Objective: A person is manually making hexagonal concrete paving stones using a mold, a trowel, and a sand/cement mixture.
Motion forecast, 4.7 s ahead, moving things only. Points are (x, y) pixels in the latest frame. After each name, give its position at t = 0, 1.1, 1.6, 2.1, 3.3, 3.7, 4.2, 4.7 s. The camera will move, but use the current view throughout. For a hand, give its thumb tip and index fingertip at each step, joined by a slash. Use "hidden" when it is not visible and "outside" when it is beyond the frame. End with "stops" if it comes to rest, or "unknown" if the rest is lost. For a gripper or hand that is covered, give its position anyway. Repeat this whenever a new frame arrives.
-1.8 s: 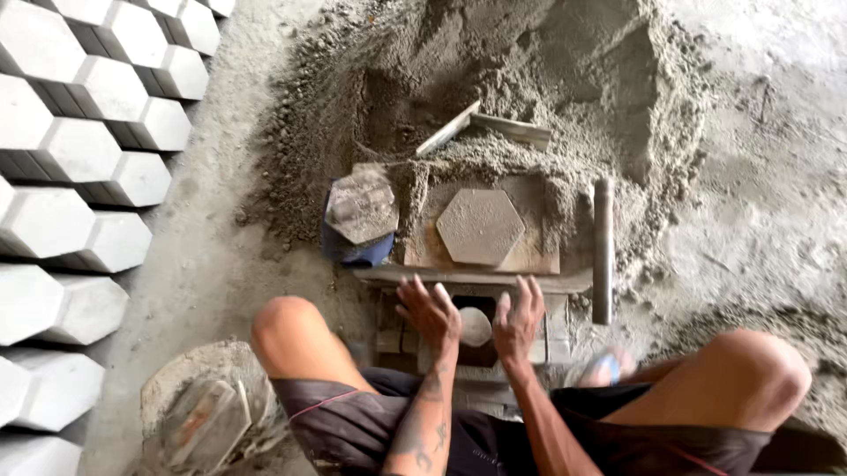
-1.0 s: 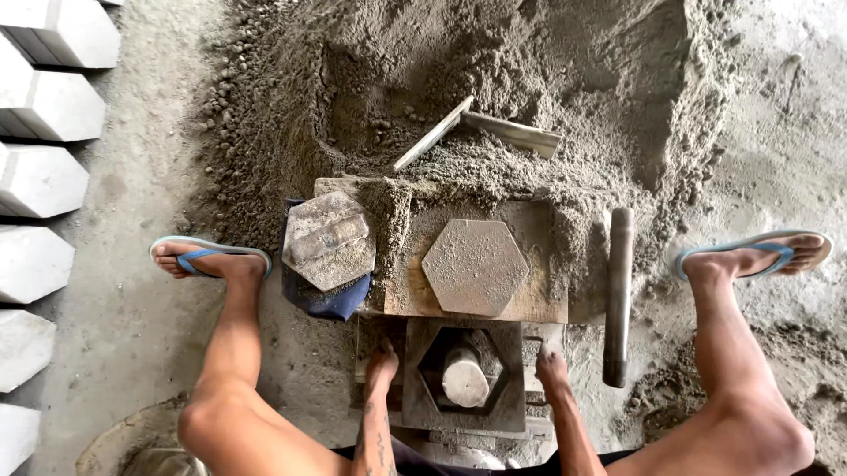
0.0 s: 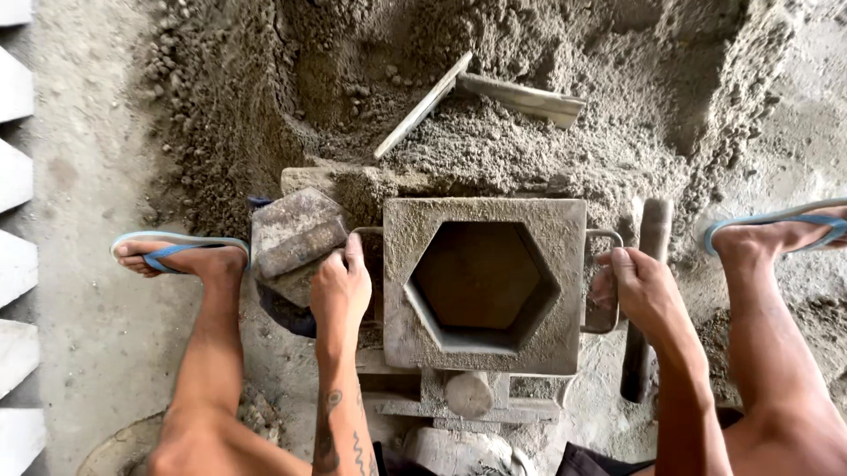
square steel mold with hexagonal cavity: (483, 286) (479, 269) stops
wooden scraper board: (422, 107) outside (417, 6) (417, 80) (398, 263) (395, 265) (452, 240) (435, 229)
wooden scraper board: (521, 98) (557, 3) (564, 28) (578, 73) (523, 146) (457, 173) (505, 179) (505, 256)
left hand: (351, 236)/(357, 260) outside (441, 128)/(435, 115) (432, 160)/(406, 111) (411, 314)/(396, 291) (407, 309)/(390, 286) (420, 295)/(425, 265) (446, 272)/(424, 247)
right hand: (613, 249)/(594, 262) (596, 31)/(590, 31) (547, 121)/(552, 118) (581, 137)/(587, 108) (579, 133)/(556, 137) (502, 162)/(497, 174) (555, 215)/(531, 206) (523, 320)/(520, 295)

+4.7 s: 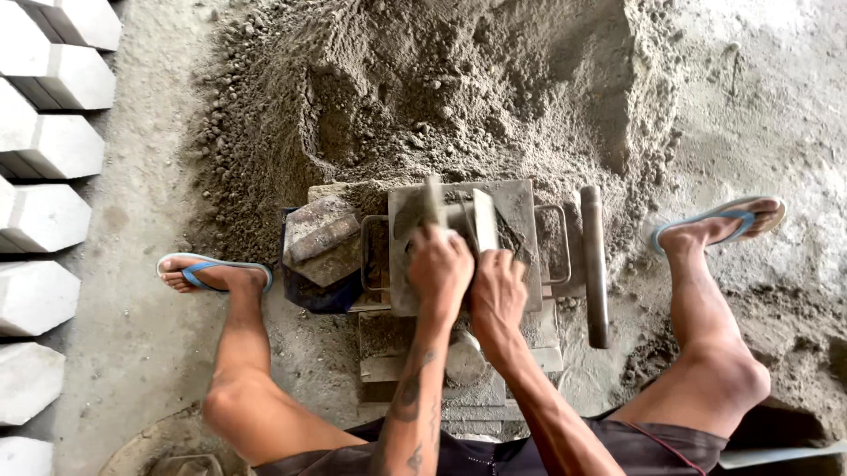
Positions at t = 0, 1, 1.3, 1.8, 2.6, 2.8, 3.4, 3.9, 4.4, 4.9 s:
wooden scraper board: (434, 212) (420, 207) (466, 206) (449, 183) (437, 120) (427, 122) hidden hidden (425, 125) (425, 125)
wooden scraper board: (486, 222) (489, 272) (489, 220) (484, 270) (465, 137) (461, 127) hidden hidden (487, 127) (487, 127)
hexagonal press plate with brown wooden handle: (185, 467) (185, 467) (185, 467) (185, 467) (185, 467) (185, 467) (185, 467) outside (434, 239) (472, 236)
left hand: (444, 236)/(426, 224) (431, 218)/(427, 197) (462, 244)/(448, 223) (437, 222)/(441, 196) (425, 147)/(422, 134) (415, 148)/(408, 135) outside outside/(174, 467) (416, 245)/(427, 222) (480, 227)/(487, 224)
right hand: (506, 275)/(502, 261) (523, 259)/(519, 255) (519, 260)/(511, 257) (524, 252)/(512, 245) (496, 138)/(496, 139) (480, 134)/(481, 125) (205, 437)/(179, 429) (185, 461)/(174, 459) (431, 210)/(447, 221) (506, 215)/(510, 242)

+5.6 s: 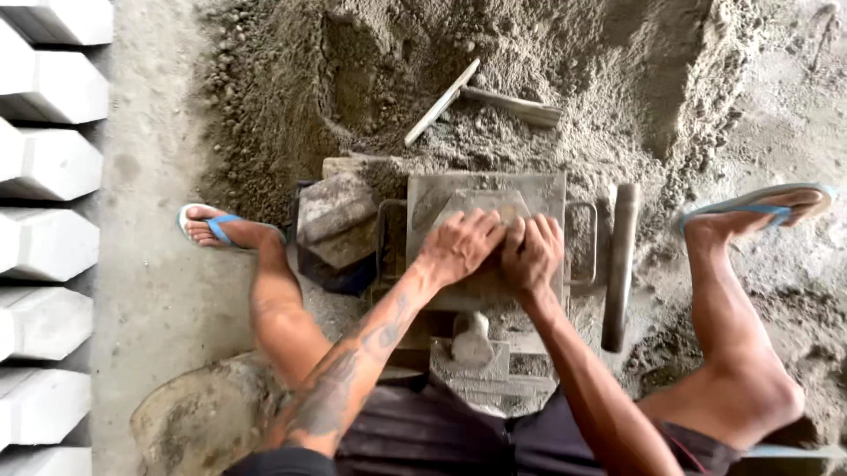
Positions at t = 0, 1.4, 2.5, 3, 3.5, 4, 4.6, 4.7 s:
hexagonal press plate with brown wooden handle: (486, 238) (482, 251) (480, 257) (477, 248) (488, 252) (485, 250) (233, 385) (157, 430)
metal pipe: (621, 267) (493, 271) (527, 359) (514, 296) (579, 292) (577, 277) stops
left hand: (488, 242)/(494, 235) (461, 273)/(471, 200) (447, 275)/(464, 204) (444, 276)/(460, 209) (486, 270)/(482, 205) (484, 259)/(479, 203) (306, 330)/(277, 305) (225, 373)/(200, 362)
right hand: (518, 224)/(519, 242) (504, 270)/(502, 306) (532, 365)/(524, 404) (519, 297)/(504, 339) (582, 288)/(555, 325) (542, 264)/(558, 256) (354, 316)/(321, 275) (273, 349)/(237, 321)

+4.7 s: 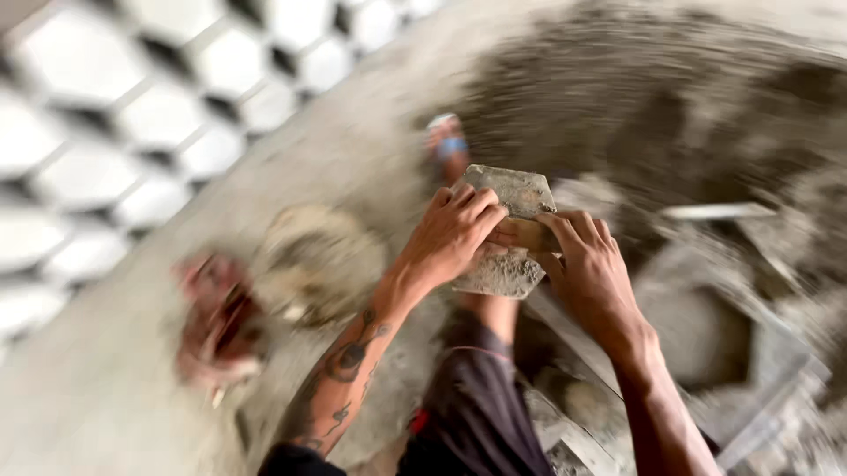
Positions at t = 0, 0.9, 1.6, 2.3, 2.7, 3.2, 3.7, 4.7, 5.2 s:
hexagonal press plate with brown wooden handle: (506, 233) (322, 260) stops
flat rectangular trowel blade: hidden hidden outside outside outside outside outside (773, 315) (702, 325)
left hand: (505, 241)/(496, 218) (533, 244)/(529, 238) outside outside outside outside (809, 377)/(812, 367) (659, 245)/(684, 216) (682, 267)/(702, 239)
right hand: (536, 257)/(537, 216) (563, 264)/(568, 244) outside outside outside outside outside (743, 339)/(745, 343) (704, 348)/(718, 370)

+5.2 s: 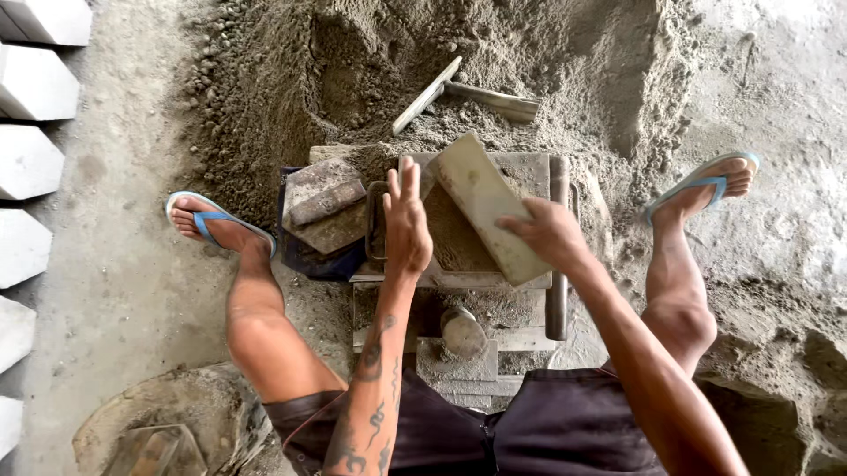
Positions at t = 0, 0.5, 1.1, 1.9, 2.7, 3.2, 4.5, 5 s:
flat rectangular trowel blade: (490, 208) (531, 208) (522, 229) (795, 371) (748, 401) (695, 359) outside outside
left hand: (408, 202)/(408, 160) (444, 205)/(434, 170) (441, 198)/(431, 165) outside (833, 345)/(787, 317) (777, 336)/(729, 315) (730, 396)/(687, 373) (661, 397)/(626, 376)
right hand: (497, 230)/(525, 232) (551, 224)/(549, 234) (529, 246)/(534, 261) (812, 410)/(788, 416) (735, 404)/(732, 410) (703, 370)/(695, 370) outside outside

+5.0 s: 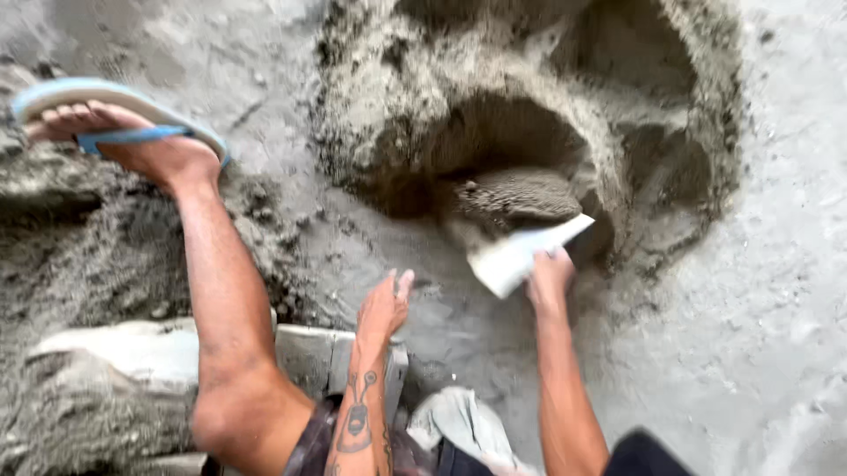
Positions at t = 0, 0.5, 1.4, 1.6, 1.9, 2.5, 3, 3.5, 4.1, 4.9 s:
flat rectangular trowel blade: (529, 253) (572, 147) (517, 155) (511, 189) hidden hidden hidden hidden hidden hidden
left hand: (412, 273)/(395, 274) (424, 274)/(407, 269) (420, 280)/(406, 273) (424, 277)/(411, 269) (383, 266)/(387, 257) outside outside outside outside outside
right hand: (545, 250)/(557, 246) (582, 177)/(576, 164) (532, 162)/(508, 153) (528, 189)/(511, 182) (498, 175)/(503, 161) outside outside outside outside outside

